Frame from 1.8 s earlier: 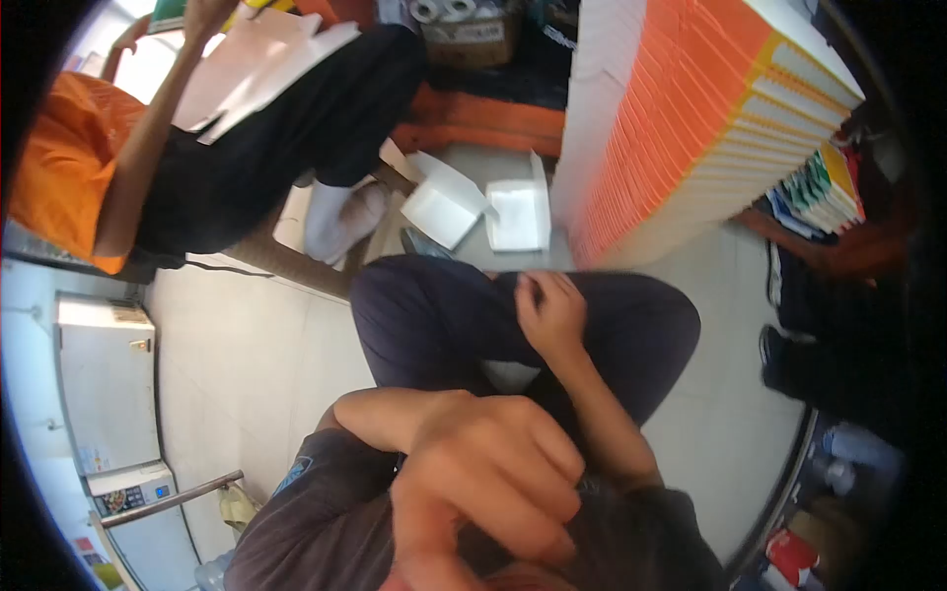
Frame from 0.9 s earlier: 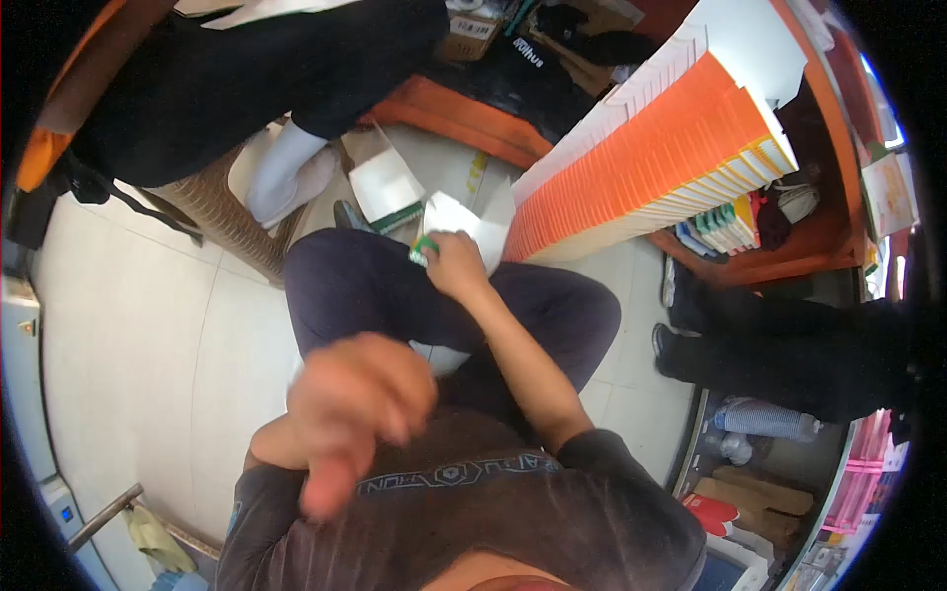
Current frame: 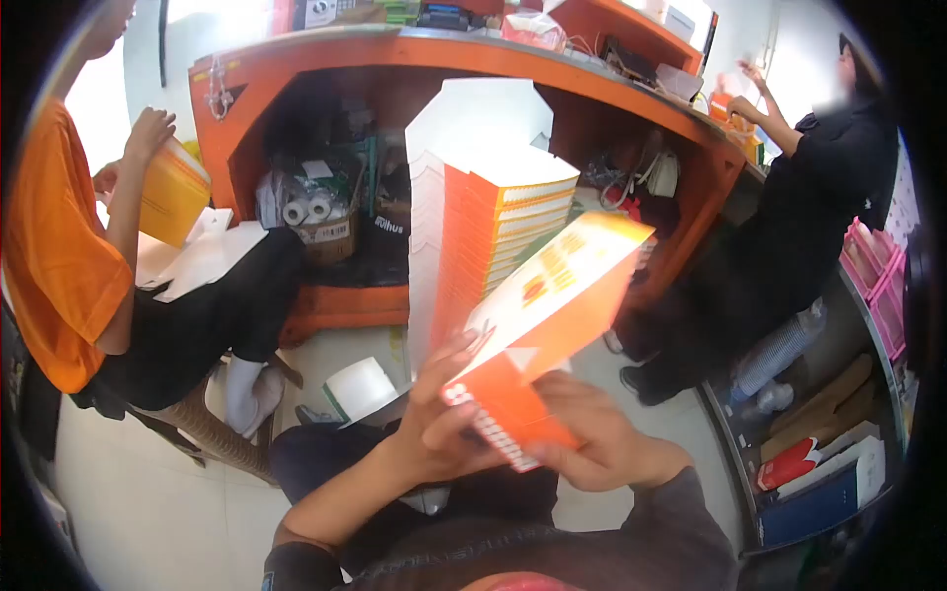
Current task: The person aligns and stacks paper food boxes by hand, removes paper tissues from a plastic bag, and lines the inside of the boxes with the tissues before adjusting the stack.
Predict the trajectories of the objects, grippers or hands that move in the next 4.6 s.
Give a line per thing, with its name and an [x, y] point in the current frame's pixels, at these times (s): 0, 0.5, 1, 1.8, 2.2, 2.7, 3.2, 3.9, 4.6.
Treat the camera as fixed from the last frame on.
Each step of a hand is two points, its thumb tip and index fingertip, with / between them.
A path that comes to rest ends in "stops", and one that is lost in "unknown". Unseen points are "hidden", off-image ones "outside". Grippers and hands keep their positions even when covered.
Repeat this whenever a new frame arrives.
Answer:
orange and yellow paper food box: [533, 340] [529, 88] [511, 118] [493, 140] [493, 141] [496, 131] [499, 134] stops
left hand: [530, 452]/[475, 402] [511, 220]/[492, 187] [505, 218]/[487, 184] [509, 211]/[484, 169] [442, 160]/[402, 136] [436, 156]/[437, 152] [440, 157]/[441, 153] [524, 215]/[506, 155] [512, 185]/[504, 170]
right hand: [524, 462]/[514, 422] [515, 74]/[511, 83] [484, 117]/[493, 119] [479, 161]/[497, 162] [490, 179]/[507, 176] [520, 95]/[535, 98] [540, 126]/[530, 141] [539, 135]/[523, 153] [539, 140]/[526, 156]

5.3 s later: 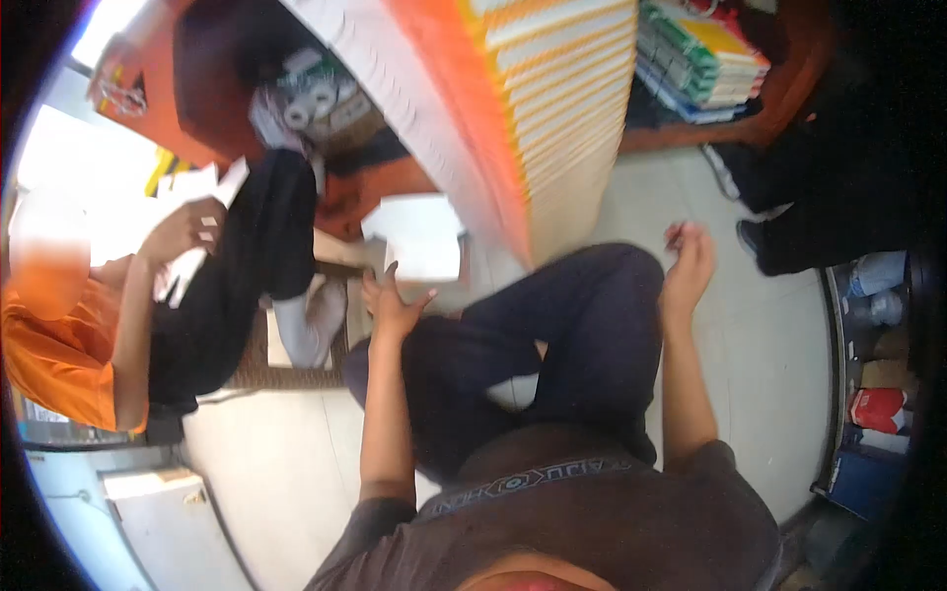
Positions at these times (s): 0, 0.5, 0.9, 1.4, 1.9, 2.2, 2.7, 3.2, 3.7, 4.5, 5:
orange and yellow paper food box: hidden hidden [364, 469] [426, 459] [506, 338] [492, 342] [456, 393] [490, 362] stops
orange and yellow paper food box: [422, 239] [410, 259] [383, 428] [408, 449] [514, 380] [520, 365] [494, 368] [496, 384] [487, 431] hidden outside
left hand: [422, 294]/[391, 265] [393, 302]/[387, 294] [319, 441]/[320, 440] [360, 437]/[369, 416] [446, 394]/[433, 374] [464, 413]/[448, 380] [425, 454]/[395, 430] [427, 491]/[335, 412] [485, 472]/[286, 371] outside [453, 2]/outside
right hand: [689, 225]/[672, 231] [518, 366]/[522, 364] [522, 340]/[521, 300] [495, 426]/[511, 355] [537, 359]/[572, 307] [567, 325]/[588, 302] [555, 376]/[565, 357] [640, 383]/[649, 373] [824, 398]/[854, 331] unknown

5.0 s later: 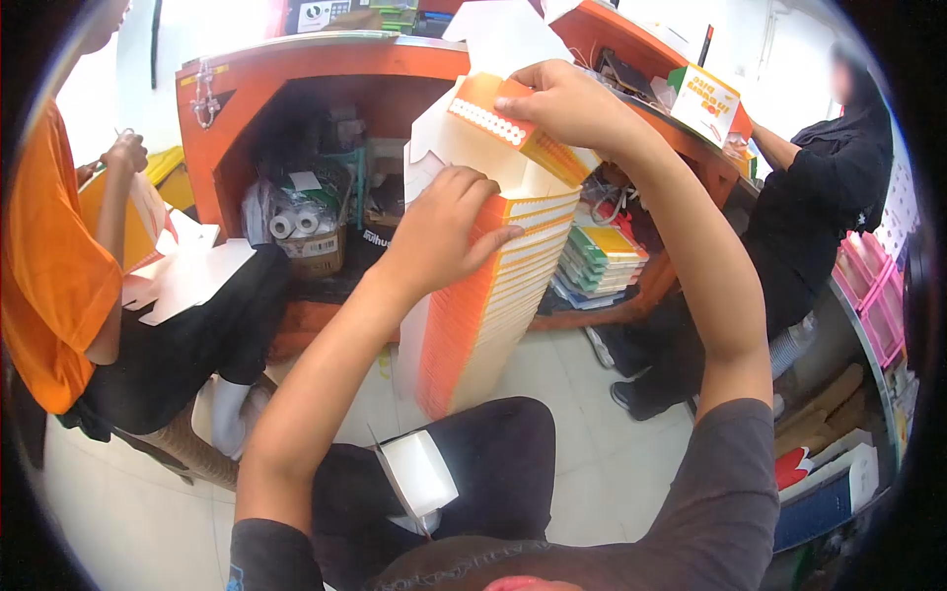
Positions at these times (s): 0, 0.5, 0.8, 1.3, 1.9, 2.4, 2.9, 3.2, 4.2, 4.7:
orange and yellow paper food box: [515, 121] [495, 138] [500, 138] [504, 143] [499, 151] [492, 153] [489, 148] [486, 144] [518, 156] [508, 166]
left hand: [512, 228]/[493, 192] [506, 219]/[489, 165] [500, 217]/[486, 158] [495, 211]/[481, 158] [444, 153]/[438, 162] [445, 152]/[434, 165] [441, 155]/[433, 155] [436, 157]/[422, 147] [516, 196]/[507, 156] [513, 218]/[487, 161]
right hand: [500, 107]/[507, 101] [488, 156]/[493, 140] [488, 159]/[495, 146] [489, 179]/[500, 165] [473, 163]/[485, 151] [474, 171]/[481, 153] [453, 161]/[464, 149] [439, 153]/[467, 168] [540, 127]/[530, 153] [570, 152]/[533, 151]

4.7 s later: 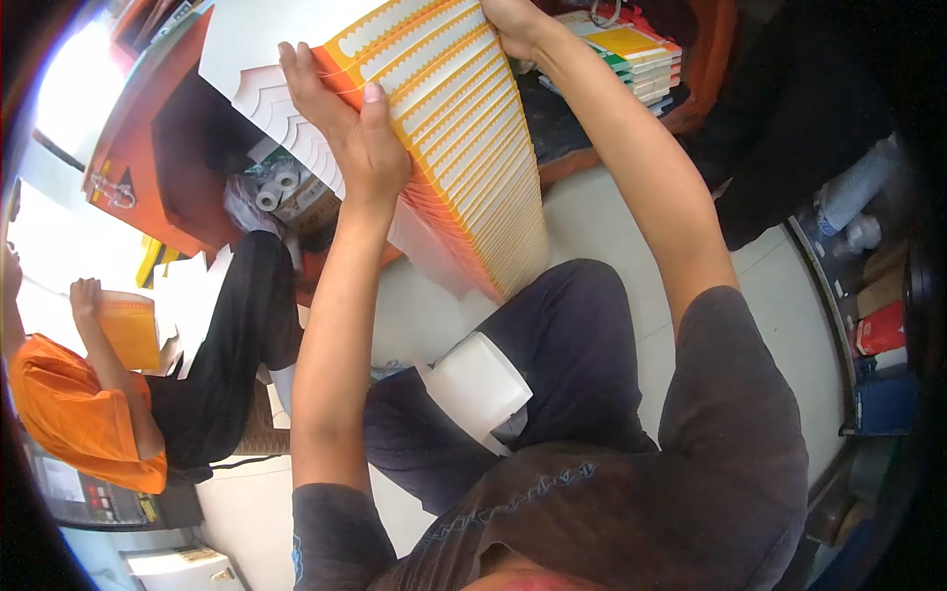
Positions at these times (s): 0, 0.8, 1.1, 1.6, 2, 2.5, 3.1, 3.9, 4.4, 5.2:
orange and yellow paper food box: [478, 386] [480, 385] [478, 381] hidden outside [258, 31] [262, 47] outside outside outside
orange and yellow paper food box: [355, 27] hidden hidden [208, 124] hidden hidden hidden hidden hidden hidden
orange and yellow paper food box: [126, 328] [126, 328] [126, 328] [126, 328] [126, 328] [126, 328] [126, 328] [126, 328] [248, 328] [377, 324]
left hand: [380, 85]/[303, 49] [409, 375]/[424, 366] [443, 402]/[428, 349] [306, 295]/[273, 252] [357, 62]/[320, 39] [341, 60]/[299, 47] [341, 61]/[295, 61] [270, 58]/[211, 43] [270, 211]/[232, 177] [389, 350]/[382, 343]
right hand: outside [534, 355]/[530, 320] [497, 343]/[463, 328] outside outside [256, 21]/outside [278, 41]/[277, 9] outside outside [497, 388]/[497, 385]

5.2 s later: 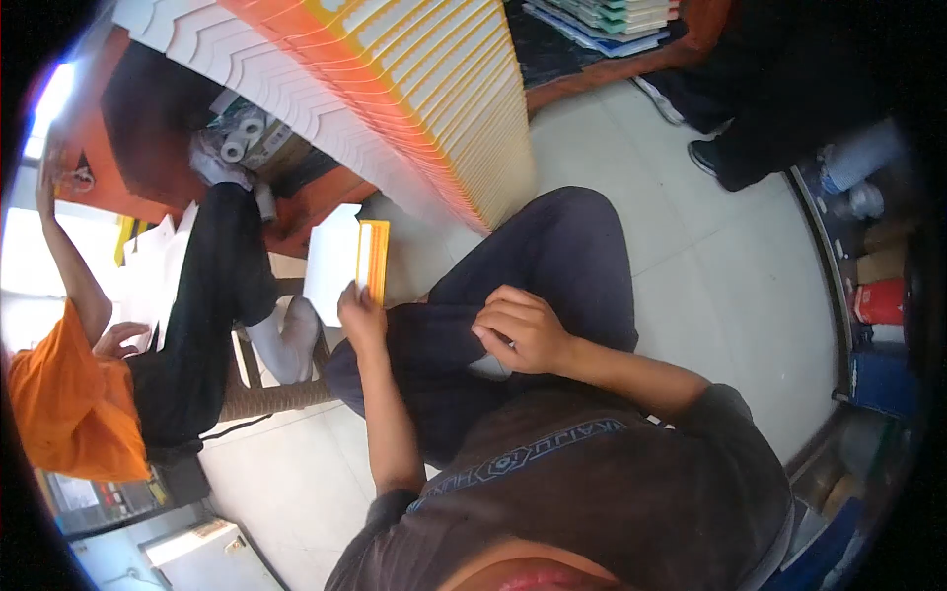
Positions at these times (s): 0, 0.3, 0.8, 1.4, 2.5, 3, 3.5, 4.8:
orange and yellow paper food box: [355, 266] [377, 317] [533, 386] hidden hidden hidden hidden hidden
left hand: [366, 292]/[359, 286] [401, 418]/[399, 392] [575, 491]/[620, 481] outside unknown
right hand: [479, 331]/[479, 327] [418, 419]/[415, 403] [541, 360]/[528, 346] unknown

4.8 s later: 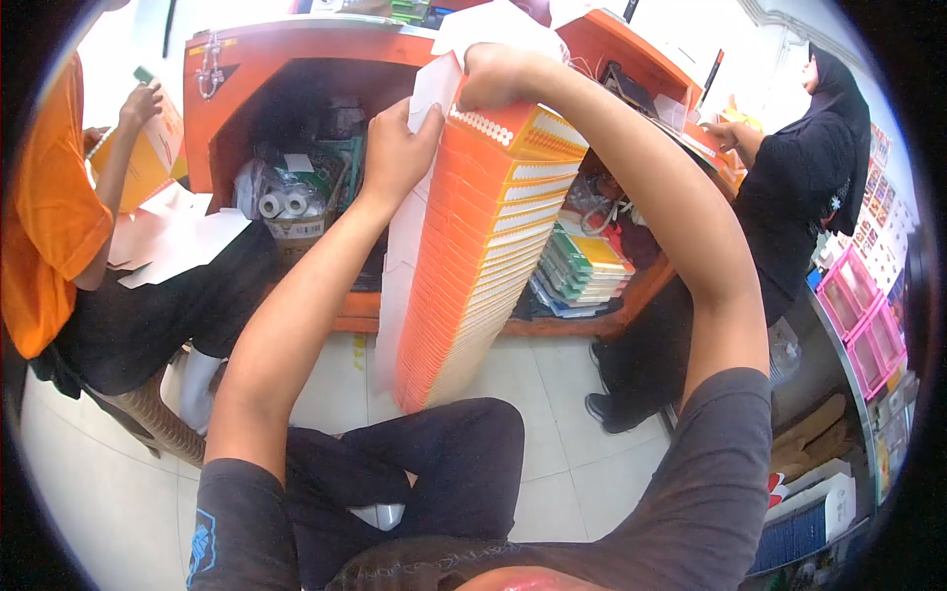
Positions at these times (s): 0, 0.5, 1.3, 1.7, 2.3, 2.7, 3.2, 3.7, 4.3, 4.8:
left hand: [439, 107]/[433, 105] [441, 107]/[429, 95] [516, 185]/[491, 133] [498, 171]/[475, 129] [458, 107]/[442, 72] [492, 142]/[483, 100] [500, 147]/[483, 98] [494, 160]/[470, 103] [497, 170]/[485, 132] [448, 108]/[435, 115]
right hand: [472, 103]/[482, 85] [478, 94]/[491, 74] [482, 92]/[501, 72] [475, 121]/[492, 103] [537, 69]/[554, 89] [546, 103]/[546, 123] [542, 109]/[550, 112] [539, 102]/[540, 105] [500, 94]/[499, 83] [468, 111]/[476, 93]

